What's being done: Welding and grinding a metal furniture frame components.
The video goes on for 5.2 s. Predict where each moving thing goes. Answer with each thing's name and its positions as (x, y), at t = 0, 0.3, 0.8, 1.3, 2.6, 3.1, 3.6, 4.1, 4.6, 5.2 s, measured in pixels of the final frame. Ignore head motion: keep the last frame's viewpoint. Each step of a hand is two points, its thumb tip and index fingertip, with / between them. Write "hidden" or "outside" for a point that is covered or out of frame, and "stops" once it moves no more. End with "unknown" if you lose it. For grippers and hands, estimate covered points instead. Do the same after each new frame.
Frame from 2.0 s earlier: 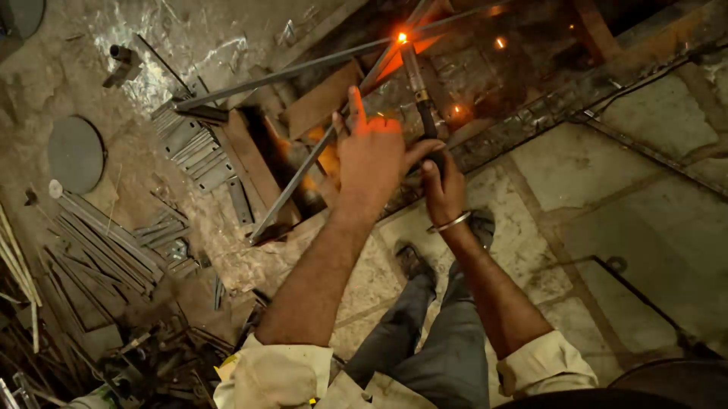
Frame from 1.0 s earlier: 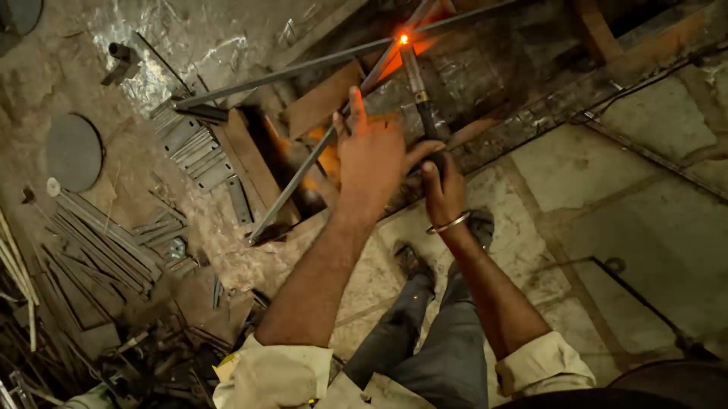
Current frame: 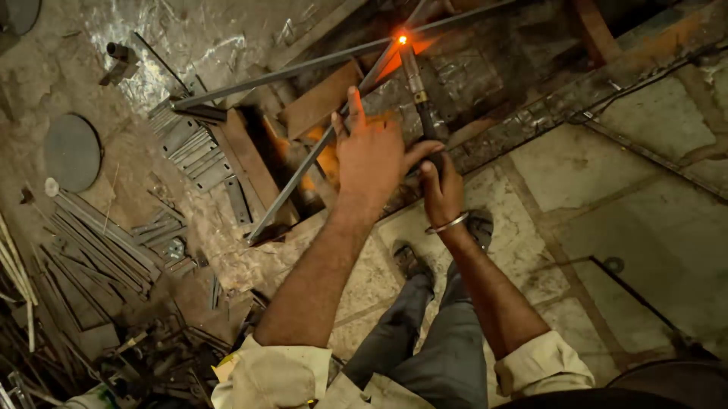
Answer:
welding torch: (423, 111) (424, 114) (424, 115) (422, 113) (423, 113) (421, 113) (419, 114) (418, 115) (419, 112) (498, 185)
left hand: (441, 149)/(397, 128) (427, 141)/(395, 131) (431, 144)/(387, 141) (435, 146)/(398, 125) (434, 148)/(394, 125) (427, 151)/(391, 141) (435, 151)/(382, 135) (418, 146)/(396, 135) (428, 147)/(381, 135) (430, 152)/(382, 141)
right hand: (426, 162)/(424, 151) (424, 160)/(417, 152) (423, 160)/(426, 147) (423, 161)/(424, 152) (424, 161)/(423, 149) (423, 161)/(422, 153) (423, 165)/(420, 156) (419, 162)/(416, 154) (423, 161)/(420, 149) (490, 225)/(482, 210)

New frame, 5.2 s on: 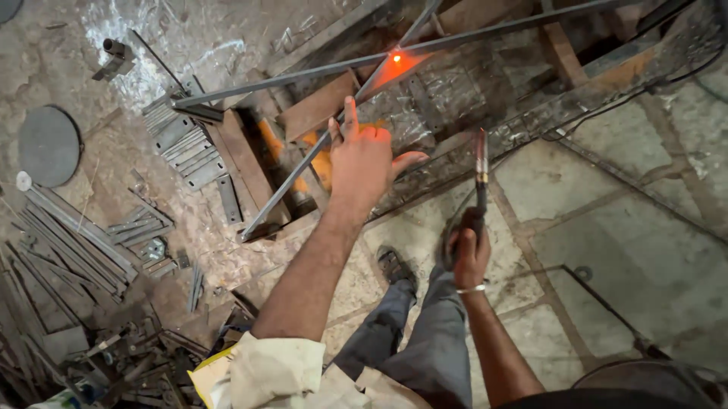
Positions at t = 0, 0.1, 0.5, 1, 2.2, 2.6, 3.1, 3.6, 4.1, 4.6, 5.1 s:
welding torch: (481, 195) (495, 208) (560, 238) (661, 239) (644, 174) (609, 154) (613, 149) (651, 168) stops
X-shaped frame of crossed metal bars: (392, 55) (392, 55) (392, 55) (392, 55) (392, 55) (392, 55) (392, 55) (426, 114) (423, 118) (415, 124) (428, 110)
left hand: (424, 159)/(379, 144) (422, 159)/(379, 143) (373, 143)/(358, 116) (364, 133)/(349, 129) (353, 209)/(331, 196) (382, 251)/(356, 242) (364, 240)/(344, 237) (362, 198)/(344, 208) (363, 202)/(347, 214) (342, 192)/(315, 184) (370, 175)/(316, 121)
right hand: (472, 232)/(464, 218) (486, 240)/(479, 226) (562, 280)/(551, 278) (685, 287)/(676, 294) (655, 193)/(659, 200) (601, 171)/(616, 161) (608, 166)/(628, 167) (594, 93)/(612, 61) (589, 93)/(632, 84) (580, 95)/(615, 82) (572, 87)/(616, 72)

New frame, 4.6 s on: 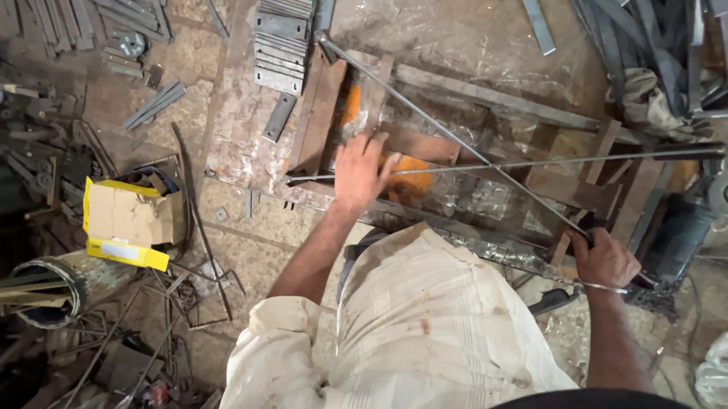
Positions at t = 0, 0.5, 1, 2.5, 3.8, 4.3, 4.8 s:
X-shaped frame of crossed metal bars: (493, 166) (487, 155) (449, 151) (527, 101) stops
left hand: (399, 158)/(385, 133) (425, 164)/(429, 91) (406, 175)/(407, 101) (240, 285)/(236, 284) (187, 187)/(188, 186) (169, 150)/(170, 147) (134, 176)/(134, 173)
right hand: (569, 232)/(590, 242) (573, 225)/(600, 240) (562, 229)/(583, 230) (345, 215)/(358, 193) (314, 169)/(321, 161) (309, 170)/(306, 165) unknown

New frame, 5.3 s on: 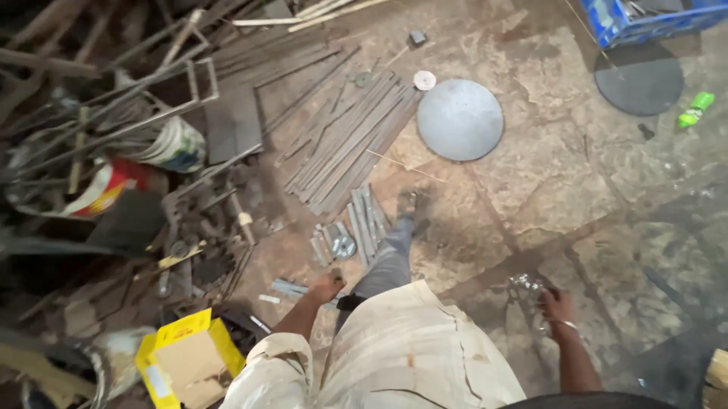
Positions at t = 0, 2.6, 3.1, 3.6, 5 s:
left hand: (346, 282)/(341, 279) (500, 281)/(497, 279) (634, 327)/(623, 329) outside outside

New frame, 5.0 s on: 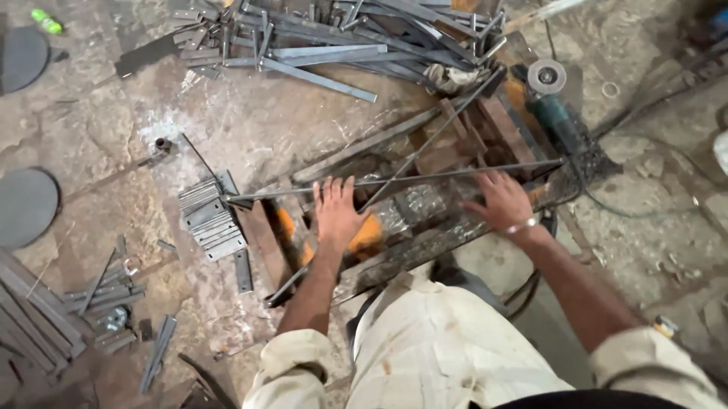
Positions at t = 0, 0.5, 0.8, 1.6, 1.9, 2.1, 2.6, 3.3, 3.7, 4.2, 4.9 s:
right hand: (461, 209)/(471, 175) (438, 188)/(424, 143) (437, 189)/(425, 144) (432, 186)/(420, 142) (432, 184)/(419, 141) (432, 184)/(419, 141) (430, 185)/(419, 138) (430, 184)/(420, 137) (430, 184)/(423, 140) (427, 184)/(420, 139) (424, 181)/(416, 136)

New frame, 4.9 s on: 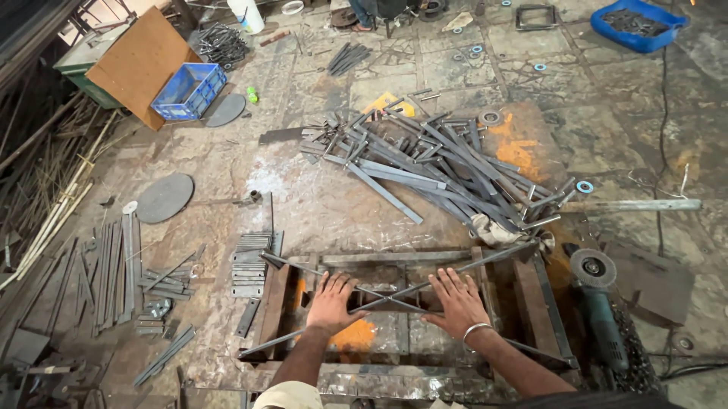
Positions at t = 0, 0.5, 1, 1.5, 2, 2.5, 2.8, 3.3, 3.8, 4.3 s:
left hand: (368, 315)/(355, 277) (367, 314)/(354, 278) (366, 315)/(354, 278) (362, 328)/(351, 289) (360, 321)/(349, 283) (361, 319)/(347, 282) (357, 309)/(347, 283) (350, 305)/(347, 285) stops
right hand: (423, 319)/(434, 275) (423, 321)/(433, 279) (423, 324)/(434, 282) (512, 302)/(505, 284) (507, 283)/(498, 266) (493, 292)/(491, 278) (451, 325)/(470, 306) (448, 326)/(464, 310) stops

